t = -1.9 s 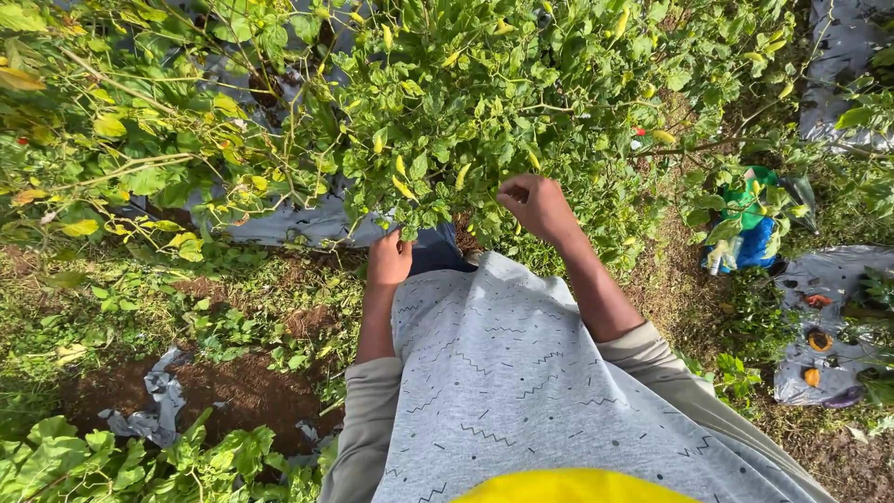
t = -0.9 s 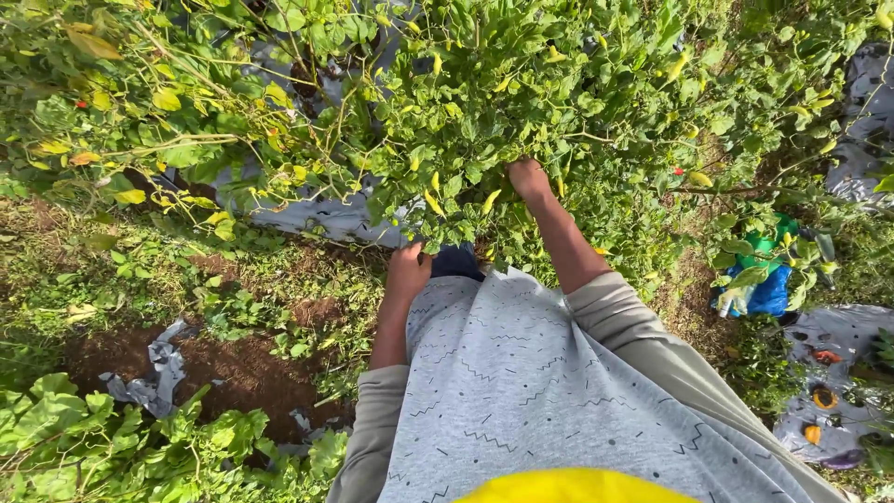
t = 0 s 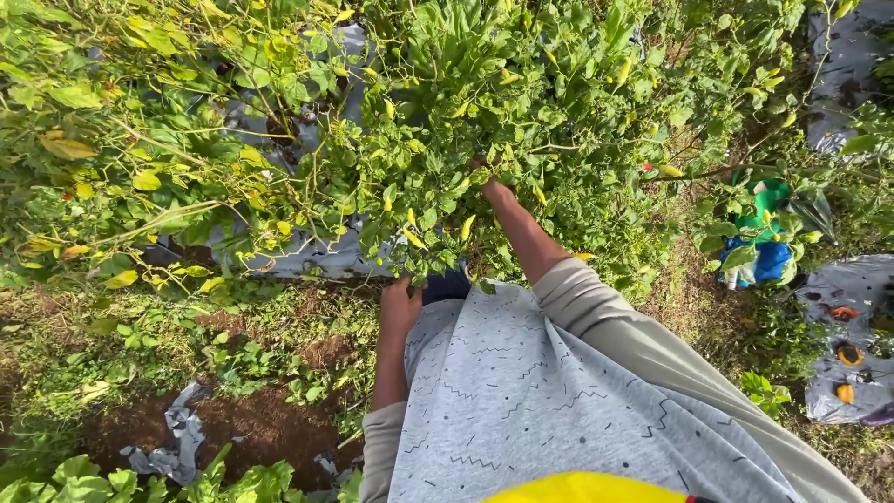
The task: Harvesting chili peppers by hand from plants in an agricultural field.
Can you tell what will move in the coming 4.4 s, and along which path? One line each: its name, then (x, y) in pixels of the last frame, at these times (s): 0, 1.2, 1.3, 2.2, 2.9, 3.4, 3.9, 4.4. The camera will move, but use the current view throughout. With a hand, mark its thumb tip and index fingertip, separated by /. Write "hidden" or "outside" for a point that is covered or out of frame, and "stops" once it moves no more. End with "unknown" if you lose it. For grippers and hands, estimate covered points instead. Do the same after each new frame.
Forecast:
left hand: (420, 283)/(417, 283) (415, 285)/(411, 276) (414, 286)/(406, 276) (425, 281)/(417, 270) (426, 277)/(423, 265) (434, 279)/(433, 269) (434, 282)/(433, 279) (433, 285)/(431, 276)
right hand: (493, 188)/(496, 194) (487, 185)/(493, 177) (466, 200)/(485, 182) (542, 136)/(536, 120) (557, 130)/(556, 127) (567, 144)/(561, 135) (574, 169)/(571, 176) (570, 185)/(561, 186)

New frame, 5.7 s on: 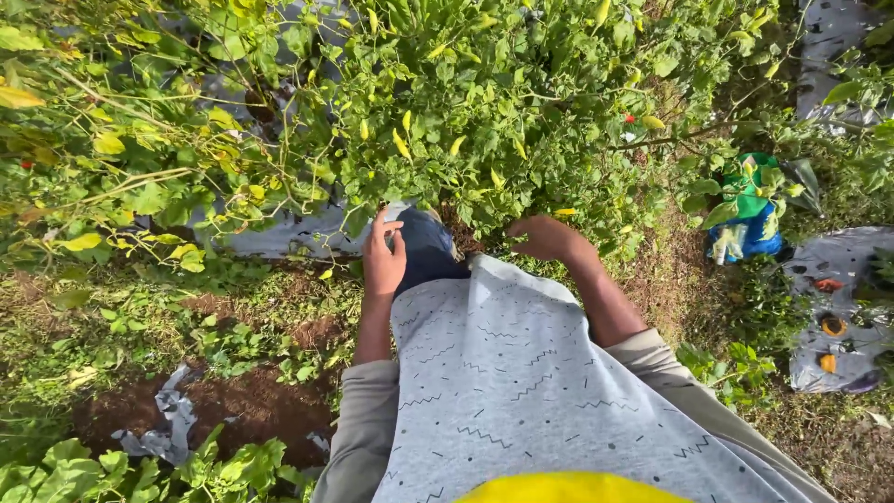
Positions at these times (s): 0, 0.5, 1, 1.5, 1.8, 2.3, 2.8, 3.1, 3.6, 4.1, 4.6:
left hand: (396, 233)/(391, 210) (419, 253)/(435, 252) (414, 339)/(419, 335) (445, 415)/(441, 409) (447, 418)/(449, 414) (442, 443)/(434, 463) (426, 408)/(415, 429) (407, 387)/(401, 406) (333, 346)/(339, 368) (263, 323)/(274, 334) (284, 253)/(291, 245)
right hand: (509, 245)/(504, 234) (503, 249)/(506, 236) (494, 262)/(496, 250) (466, 279)/(468, 262) (457, 289)/(459, 269) (451, 279)/(450, 264) (449, 272)/(446, 260) (440, 261)/(438, 249) (327, 154)/(321, 147) (322, 163)/(316, 160) (303, 175)/(305, 157)

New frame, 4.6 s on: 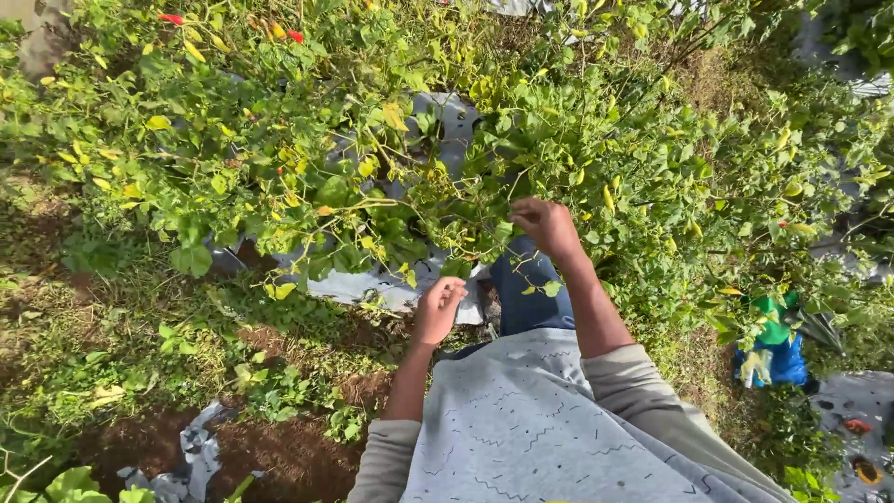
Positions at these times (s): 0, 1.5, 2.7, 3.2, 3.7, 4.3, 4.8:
thin chili plant branch: (482, 231) (471, 255) (448, 270) (445, 271) stops
left hand: (459, 289)/(463, 284) (472, 286)/(475, 274) (456, 296)/(458, 285) (449, 303)/(451, 288) stops
right hand: (509, 223)/(512, 210) (511, 267)/(503, 260) (499, 274)/(485, 270) (522, 230)/(521, 223) (475, 217)/(475, 212) (461, 219)/(464, 213) (467, 226)/(466, 219)

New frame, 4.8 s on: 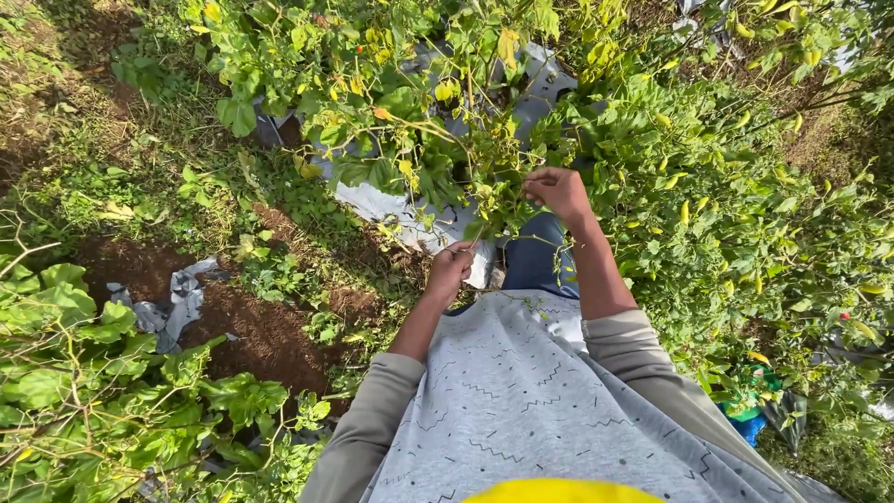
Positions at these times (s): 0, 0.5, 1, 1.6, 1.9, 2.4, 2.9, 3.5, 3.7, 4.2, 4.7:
right hand: (527, 187)/(528, 179) (521, 234)/(519, 225) (514, 233)/(514, 223) (493, 210)/(498, 201) (499, 210)/(498, 204) (522, 199)/(520, 193) (536, 220)/(532, 221) (538, 192)/(537, 182) (544, 176)/(540, 168) (532, 180)/(524, 177) (517, 197)/(511, 195)

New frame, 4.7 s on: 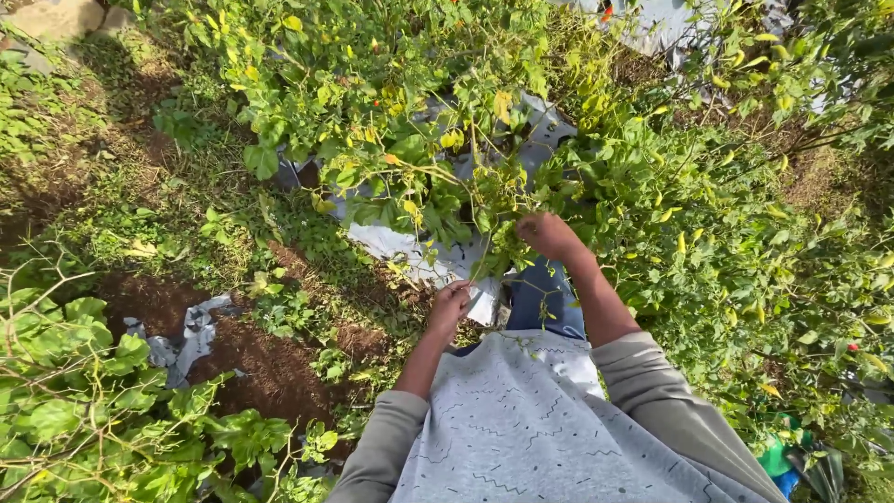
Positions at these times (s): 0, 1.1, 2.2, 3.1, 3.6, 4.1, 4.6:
right hand: (521, 233)/(515, 231) (505, 223)/(515, 225) (532, 217)/(535, 207) (517, 210)/(517, 204) (523, 224)/(521, 225) (525, 230)/(518, 225) (547, 220)/(547, 208)

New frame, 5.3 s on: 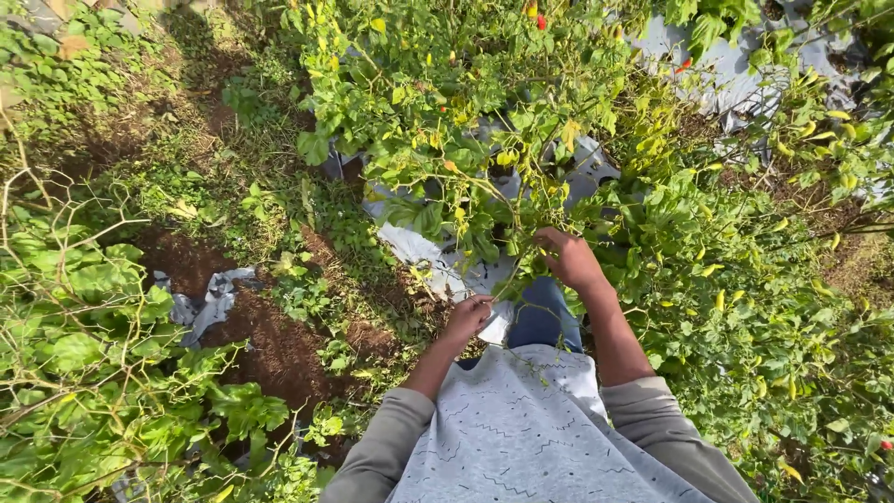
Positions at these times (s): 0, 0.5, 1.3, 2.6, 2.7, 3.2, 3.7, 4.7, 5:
right hand: (544, 258)/(535, 237) (544, 267)/(540, 250) (553, 282)/(550, 272) (621, 224)/(610, 217) (616, 223)/(611, 219) (611, 233)/(606, 232) (626, 234)/(622, 231) (610, 222)/(605, 223) (604, 233)/(603, 229)

